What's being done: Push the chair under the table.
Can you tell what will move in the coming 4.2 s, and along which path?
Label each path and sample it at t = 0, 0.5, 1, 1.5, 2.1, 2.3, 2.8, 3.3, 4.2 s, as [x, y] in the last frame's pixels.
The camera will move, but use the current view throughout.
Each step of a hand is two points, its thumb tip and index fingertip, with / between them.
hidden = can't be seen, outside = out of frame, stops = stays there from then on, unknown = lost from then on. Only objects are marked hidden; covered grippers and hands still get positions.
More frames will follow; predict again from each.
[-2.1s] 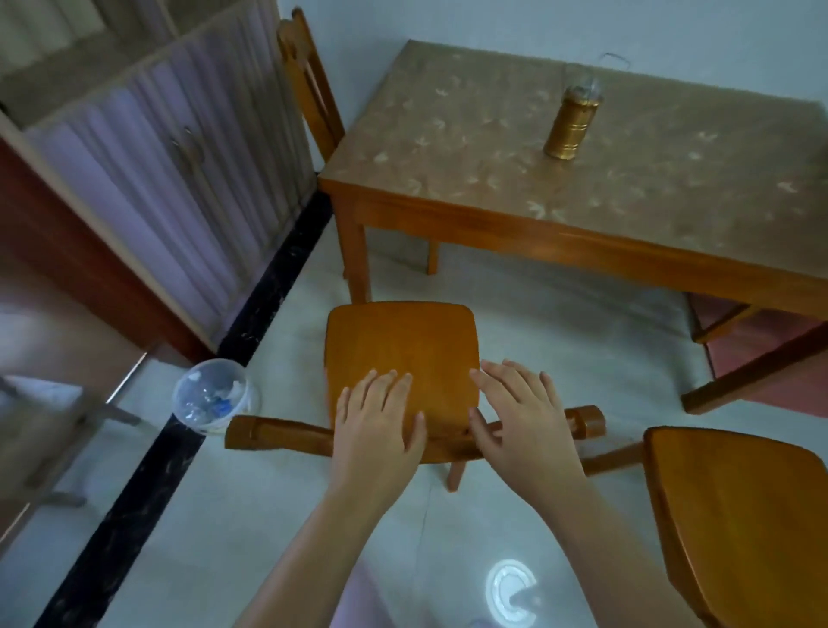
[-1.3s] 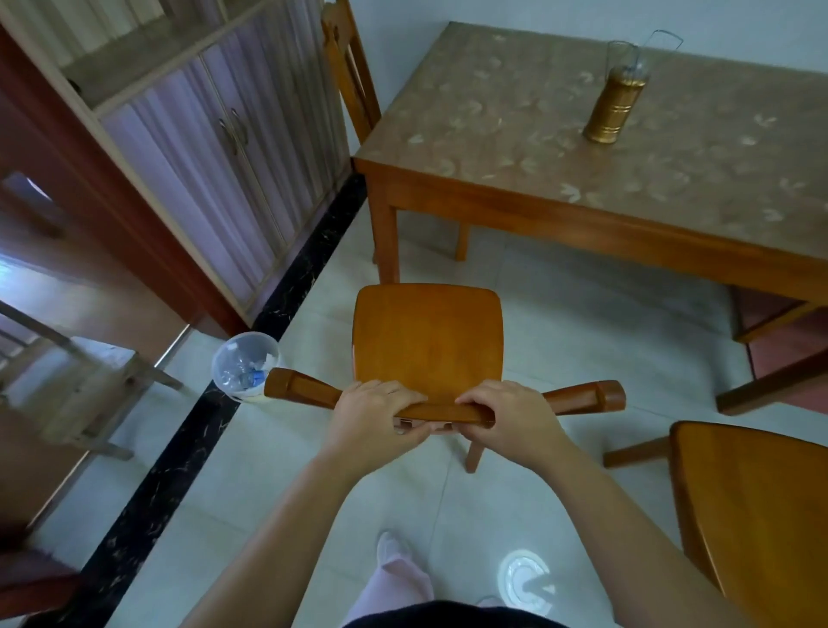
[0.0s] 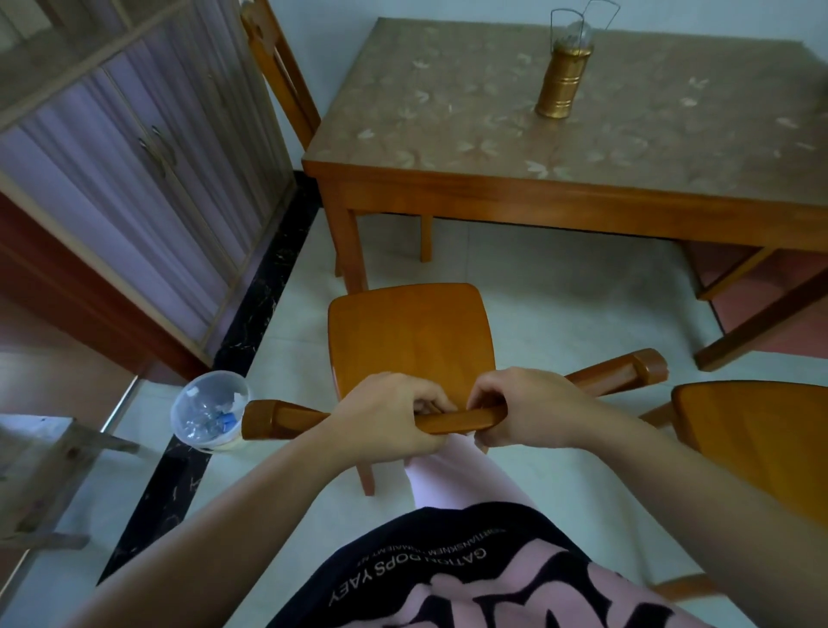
wooden chair with slatted back: [420, 365] [456, 330] [476, 273] [480, 260] [488, 242] [493, 236] [491, 230] [488, 237] [468, 253]
left hand: [453, 436]/[462, 415] [462, 368]/[471, 356] [487, 272]/[495, 258] [482, 239]/[481, 227] [494, 188]/[493, 180] [502, 180]/[501, 173] [500, 169]/[500, 161] [500, 166]/[499, 160] [530, 227]/[525, 200]
right hand: [468, 441]/[469, 420] [474, 374]/[474, 356] [500, 280]/[500, 269] [496, 250]/[498, 229] [510, 202]/[507, 187] [519, 192]/[516, 178] [514, 179]/[512, 165] [513, 177]/[514, 162] [579, 228]/[587, 197]

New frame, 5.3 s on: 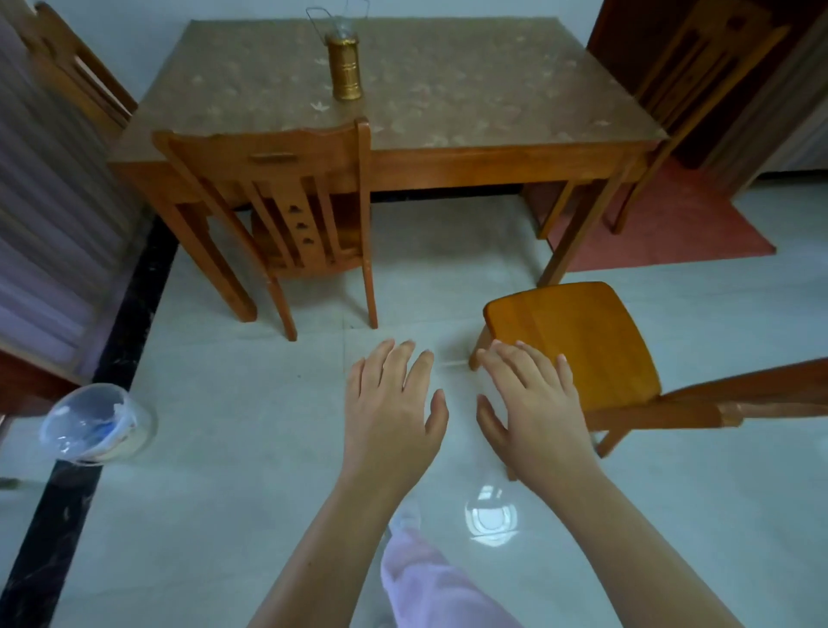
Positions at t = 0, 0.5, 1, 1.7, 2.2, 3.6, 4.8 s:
wooden chair with slatted back: [595, 375] [595, 375] [595, 375] [589, 384] [589, 381] [554, 296] [492, 252]
left hand: [431, 391]/[419, 361] [706, 459]/[676, 416] outside outside outside/[821, 398] [732, 260]/[735, 248] [546, 154]/[548, 147]
right hand: [478, 399]/[482, 358] [752, 457]/[766, 408] outside outside outside [735, 265]/[744, 250] [558, 157]/[559, 145]

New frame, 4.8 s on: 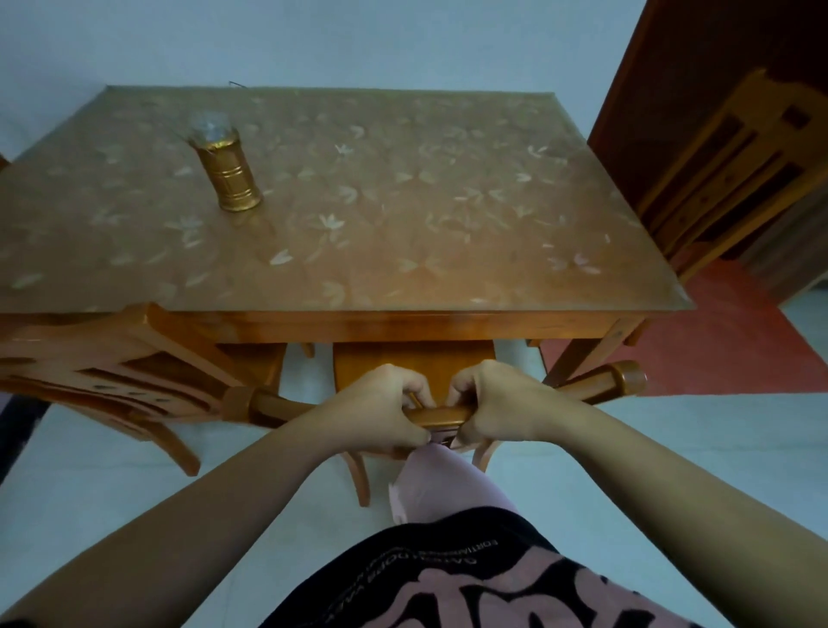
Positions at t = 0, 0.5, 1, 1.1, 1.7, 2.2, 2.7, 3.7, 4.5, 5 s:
wooden chair with slatted back: [437, 412] [386, 387] [389, 394] [390, 393] [381, 362] [384, 338] [388, 342] [383, 350] [367, 350] [382, 349]
left hand: [430, 435]/[437, 420] [367, 390]/[376, 377] [368, 396]/[375, 384] [369, 398]/[376, 384] [353, 362]/[363, 349] [355, 328]/[366, 316] [361, 331]/[370, 314] [354, 333]/[360, 318] [321, 325]/[315, 302] [101, 394]/[93, 369]
right hand: [456, 441]/[454, 425] [395, 395]/[383, 379] [389, 404]/[381, 386] [389, 405]/[381, 386] [381, 365]/[371, 354] [384, 328]/[368, 321] [390, 328]/[371, 318] [376, 332]/[363, 324] [355, 319]/[352, 295] [191, 365]/[193, 328]

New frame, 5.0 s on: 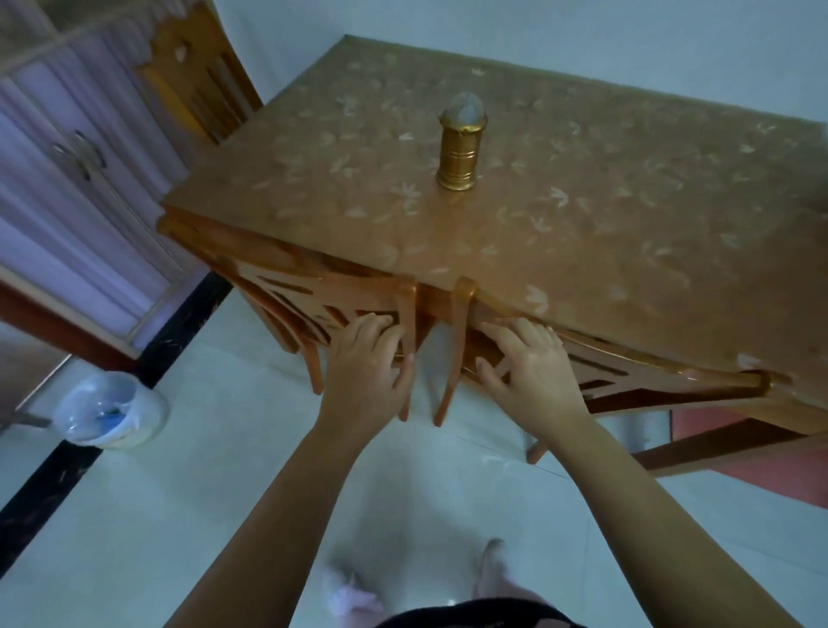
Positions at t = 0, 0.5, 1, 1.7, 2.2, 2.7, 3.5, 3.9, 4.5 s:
wooden chair with slatted back: [317, 298] [317, 298] [328, 297] [329, 302] [330, 295] [344, 299] [350, 290] [349, 296] [354, 296]
left hand: [405, 356]/[398, 332] [287, 312]/[282, 284] [288, 291]/[284, 267] [278, 275]/[289, 269] [275, 277]/[289, 272] [285, 279]/[304, 278] [295, 269]/[309, 266] [297, 269]/[307, 264] [318, 268]/[330, 249]
right hand: [479, 357]/[480, 323] [336, 309]/[348, 271] [297, 281]/[314, 257] [284, 282]/[294, 273] [292, 286]/[289, 277] [309, 291]/[307, 285] [313, 278]/[310, 272] [312, 277]/[312, 269] [335, 276]/[343, 256]

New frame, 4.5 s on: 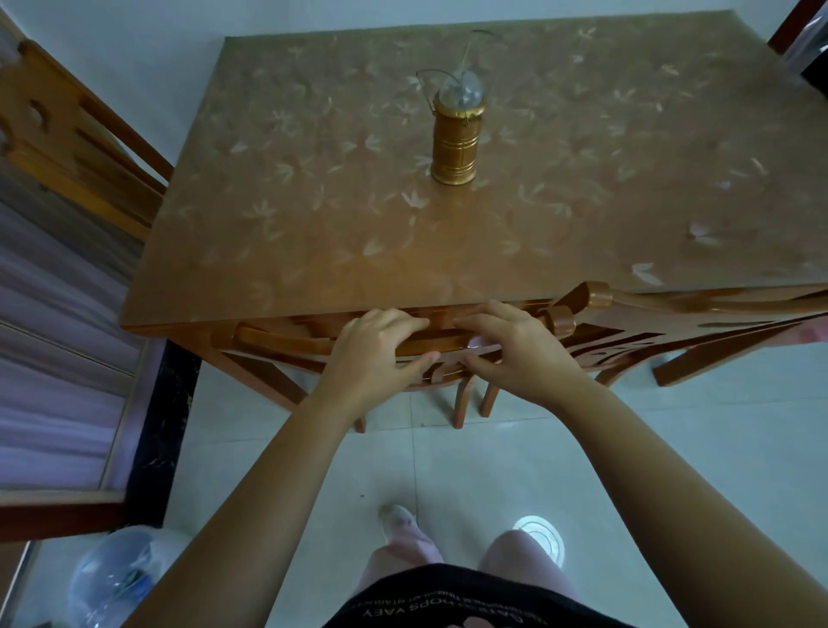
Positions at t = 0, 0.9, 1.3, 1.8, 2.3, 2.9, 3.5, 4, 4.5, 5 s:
wooden chair with slatted back: [427, 347] [354, 359] [354, 359] [354, 359] hidden hidden hidden hidden hidden hidden
left hand: [435, 348]/[426, 317] outside outside outside outside outside outside outside outside outside
right hand: [461, 350]/[452, 320] outside outside outside outside outside outside outside outside outside

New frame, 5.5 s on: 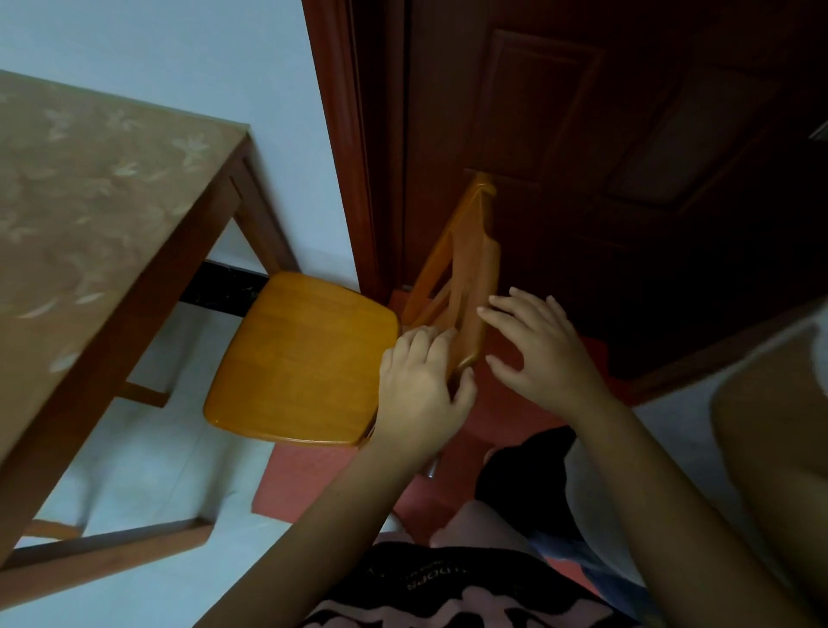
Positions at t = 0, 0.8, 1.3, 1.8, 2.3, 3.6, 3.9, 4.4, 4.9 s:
wooden chair with slatted back: [375, 343] [362, 349] [361, 359] [364, 362] [365, 358] [289, 329] [282, 315] [278, 305] [279, 323]
left hand: [468, 369]/[450, 334] [495, 310]/[450, 283] [488, 312]/[445, 297] [480, 318]/[455, 316] [480, 315]/[468, 321] [346, 286]/[337, 279] [310, 268]/[302, 261] [286, 254]/[278, 248] [286, 257]/[278, 252]
right hand: [486, 355]/[480, 306] [491, 294]/[456, 269] [486, 307]/[447, 296] [488, 295]/[466, 300] [490, 297]/[475, 300] [357, 268]/[343, 269] [323, 255]/[308, 254] [302, 240]/[286, 242] [301, 238]/[284, 240]

